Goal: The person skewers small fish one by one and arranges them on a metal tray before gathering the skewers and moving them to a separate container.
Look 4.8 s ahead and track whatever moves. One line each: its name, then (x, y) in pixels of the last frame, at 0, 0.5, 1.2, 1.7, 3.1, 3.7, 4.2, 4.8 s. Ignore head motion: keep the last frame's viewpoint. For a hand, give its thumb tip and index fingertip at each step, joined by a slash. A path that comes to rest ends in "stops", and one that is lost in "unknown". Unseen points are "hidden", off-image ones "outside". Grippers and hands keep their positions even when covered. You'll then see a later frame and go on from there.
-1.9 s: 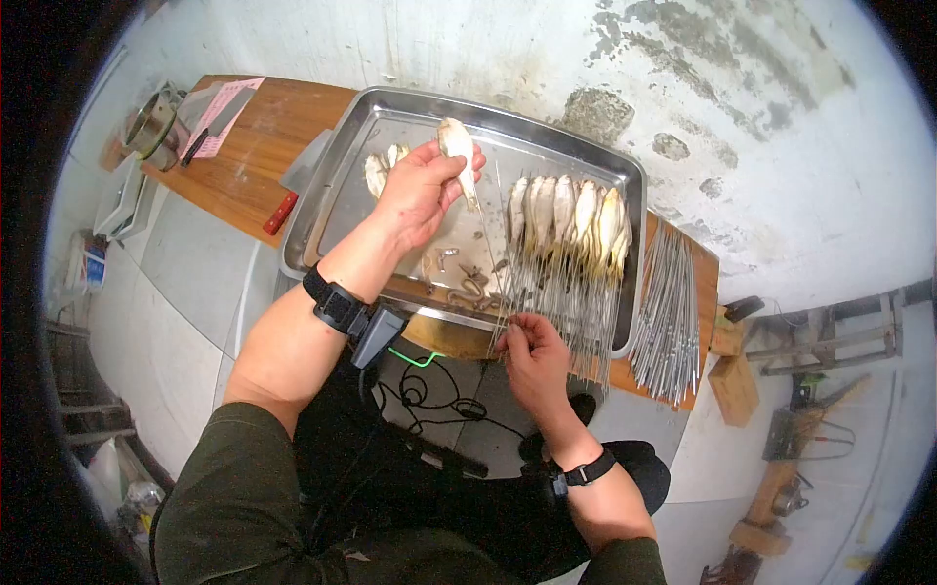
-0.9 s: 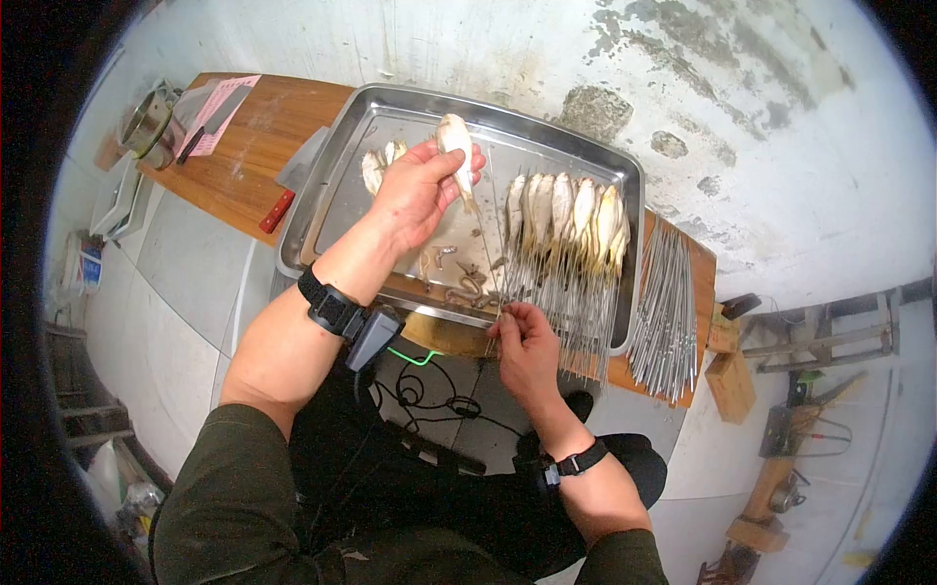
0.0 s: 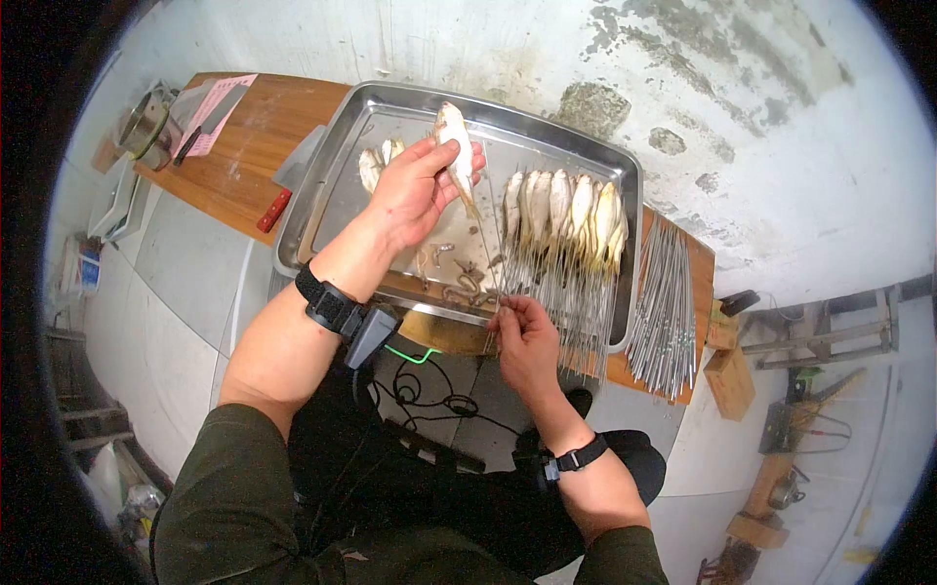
small pale fish: (455, 145) (457, 150) (465, 163) (469, 163) (469, 177) (484, 172) (457, 145) (442, 128)
left hand: (453, 143)/(463, 140) (452, 141)/(466, 141) (457, 146)/(472, 147) (461, 146)/(476, 146) (461, 144)/(475, 150) (472, 174)/(480, 184) (457, 158)/(471, 157) (452, 153)/(459, 140)

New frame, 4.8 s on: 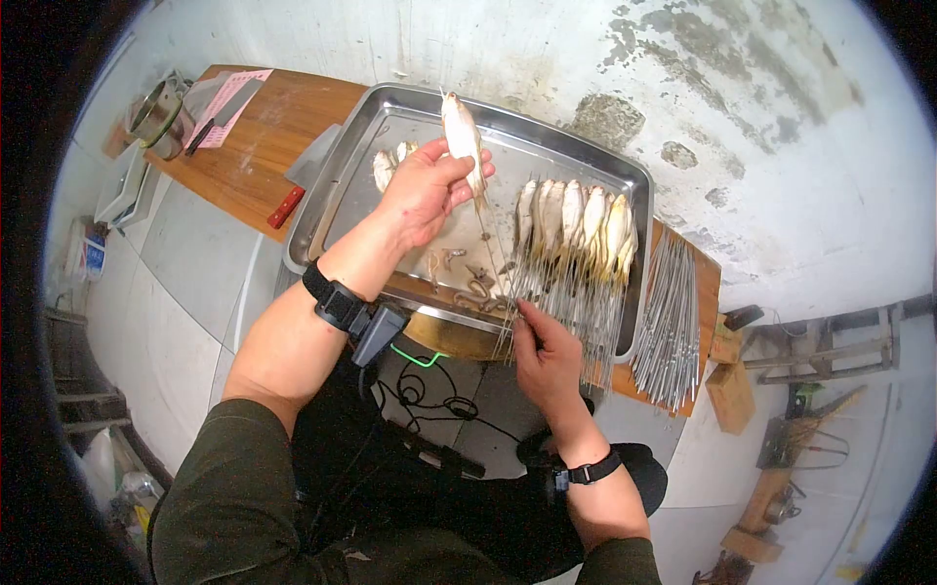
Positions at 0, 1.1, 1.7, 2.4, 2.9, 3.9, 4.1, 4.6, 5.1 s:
right hand: (520, 327)/(523, 304) (531, 328)/(531, 311) (533, 330)/(531, 313) (533, 331)/(527, 316) (541, 329)/(535, 313) (533, 331)/(529, 314) (532, 329)/(530, 312) (502, 319)/(504, 300) (497, 315)/(500, 295)

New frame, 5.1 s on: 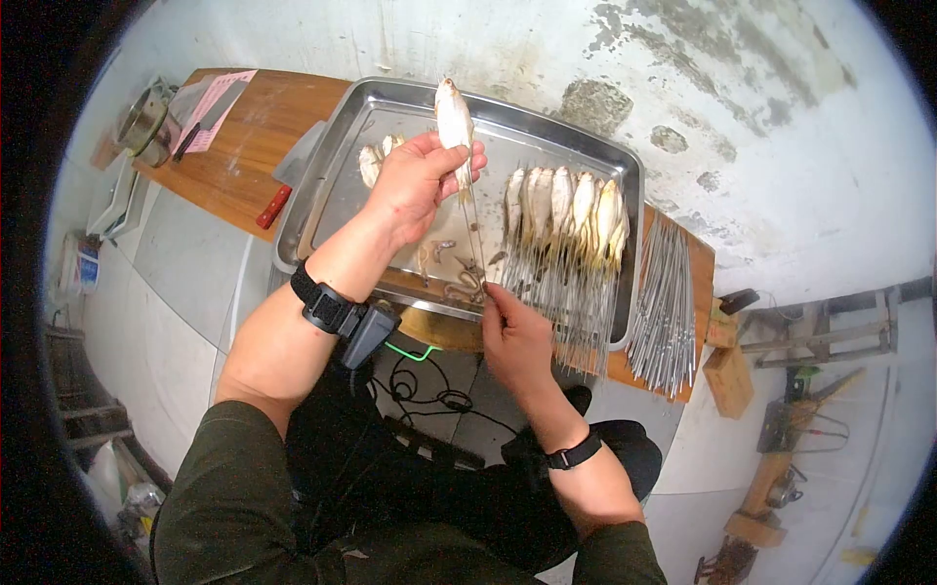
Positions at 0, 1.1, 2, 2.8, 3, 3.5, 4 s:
small pale fish: (452, 120) (448, 124) (455, 141) (453, 154) (454, 155) (457, 161) (458, 164)
pair of metal skewers: (473, 230) (469, 232) (475, 241) (470, 242) (469, 240) (469, 246) (470, 249)
left hand: (465, 147)/(472, 144) (454, 136)/(468, 135) (457, 137)/(470, 142) (442, 121)/(460, 127) (442, 121)/(462, 128) (446, 128)/(462, 134) (452, 134)/(466, 141)
right hand: (488, 306)/(490, 286) (486, 303)/(488, 290) (488, 298)/(490, 285) (481, 294)/(485, 282) stops

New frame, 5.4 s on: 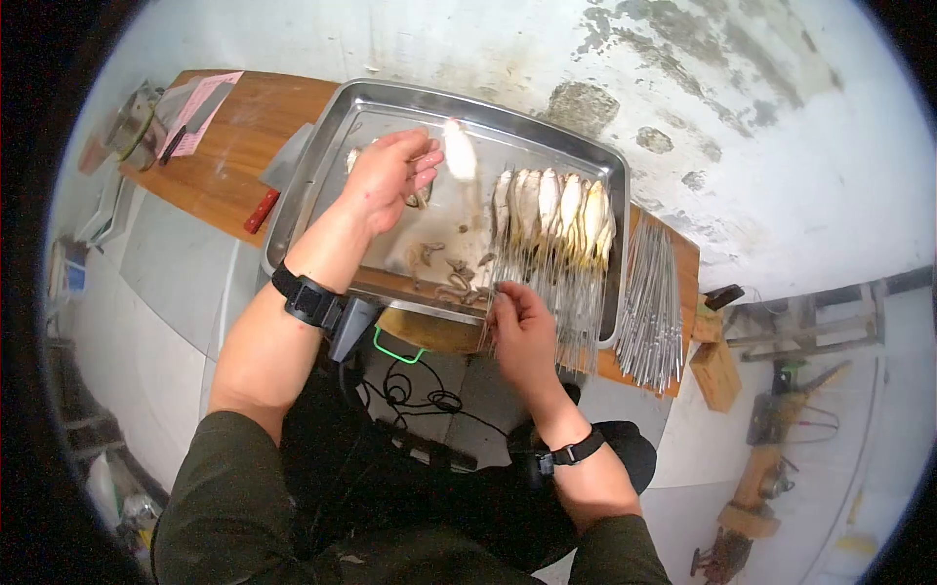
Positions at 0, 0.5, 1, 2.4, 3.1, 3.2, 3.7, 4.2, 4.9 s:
small pale fish: (460, 152) (581, 198) stops
pair of metal skewers: (483, 234) (579, 265) (567, 279) hidden hidden hidden hidden hidden hidden
bunch of metal skewers: hidden hidden hidden hidden hidden hidden hidden (284, 331) (256, 265)
left hand: (421, 131)/(431, 137) (395, 120)/(406, 123) (430, 196)/(428, 173) (283, 159)/(292, 139) (304, 236)/(305, 206) (297, 235)/(298, 206) (289, 241)/(289, 214) (283, 244)/(288, 220) (272, 230)/(266, 197)
right hand: (497, 299)/(494, 291) (578, 299)/(576, 291) (577, 315)/(592, 302) (318, 329)/(313, 334) (286, 346)/(287, 340) (289, 340)/(288, 333) (293, 329)/(290, 323) (290, 334)/(292, 334) (243, 275)/(241, 275)

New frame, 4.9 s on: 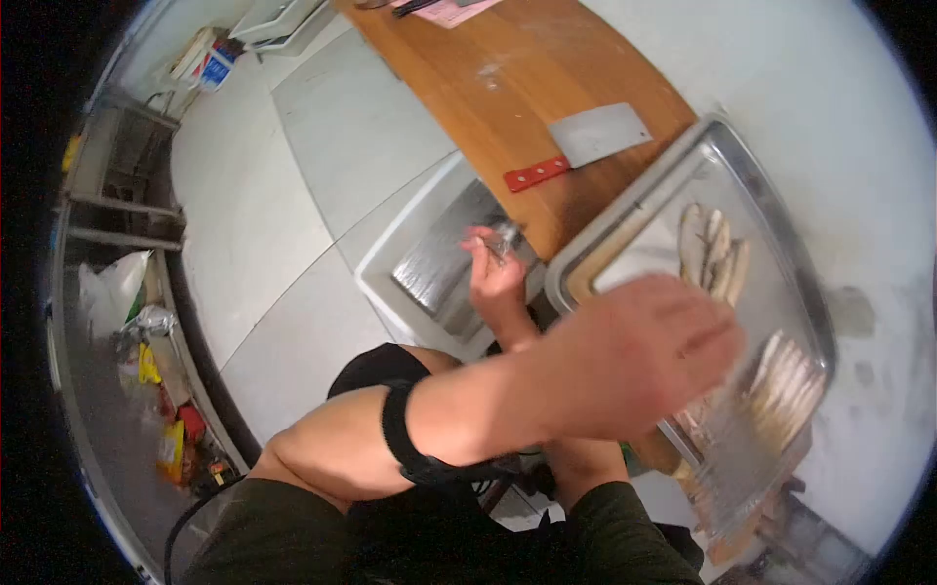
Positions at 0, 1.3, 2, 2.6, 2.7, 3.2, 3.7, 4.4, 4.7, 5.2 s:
bunch of metal skewers: (502, 241) (743, 523) (727, 495) (716, 497) (713, 502) hidden hidden (729, 569) hidden hidden
pair of metal skewers: hidden hidden hidden hidden hidden hidden (776, 492) (796, 555) (792, 560) (803, 495)
left hand: (702, 379)/(728, 332) (804, 280)/(788, 242) (804, 309)/(796, 280) (817, 331)/(808, 302) (815, 324)/(807, 296) (820, 328)/(811, 298) (822, 334)/(813, 306) (838, 372)/(828, 357) (815, 382)/(805, 367) (754, 270)/(735, 245)
right hand: (477, 242)/(473, 237) (742, 531)/(750, 521) (725, 501)/(730, 490) (720, 497)/(728, 483) (732, 496)/(738, 488) (728, 484)/(730, 479) (758, 505)/(753, 505) (750, 580)/(747, 578) outside (756, 536)/(755, 535)

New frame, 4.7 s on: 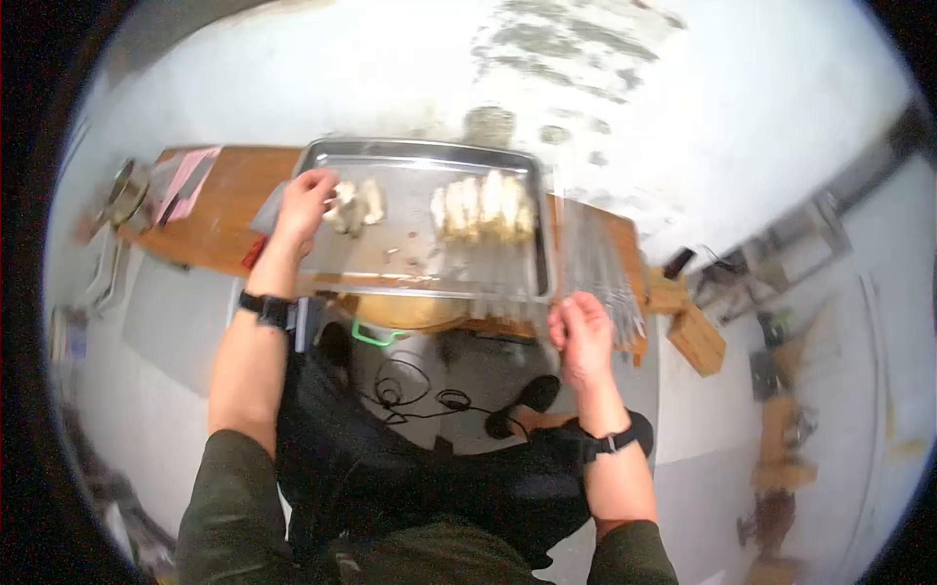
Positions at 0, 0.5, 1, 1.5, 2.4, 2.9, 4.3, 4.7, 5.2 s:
pair of metal skewers: (564, 234) (494, 209) (491, 211) (459, 230) (442, 245) stops
small pale fish with yellow tail: hidden hidden (363, 193) (397, 191) (410, 181) (403, 171) (390, 162) stops
left hand: (333, 173)/(337, 176) (349, 182)/(338, 185) (379, 191)/(365, 186) (397, 185)/(397, 185) (407, 179)/(413, 174) (402, 173)/(406, 168) (393, 168)/(393, 156) stops
right hand: (568, 300)/(567, 300) (500, 264)/(502, 266) (500, 262)/(502, 265) (475, 285)/(477, 287) (453, 291)/(454, 292) (465, 288)/(463, 287) (465, 299)/(463, 301) stops

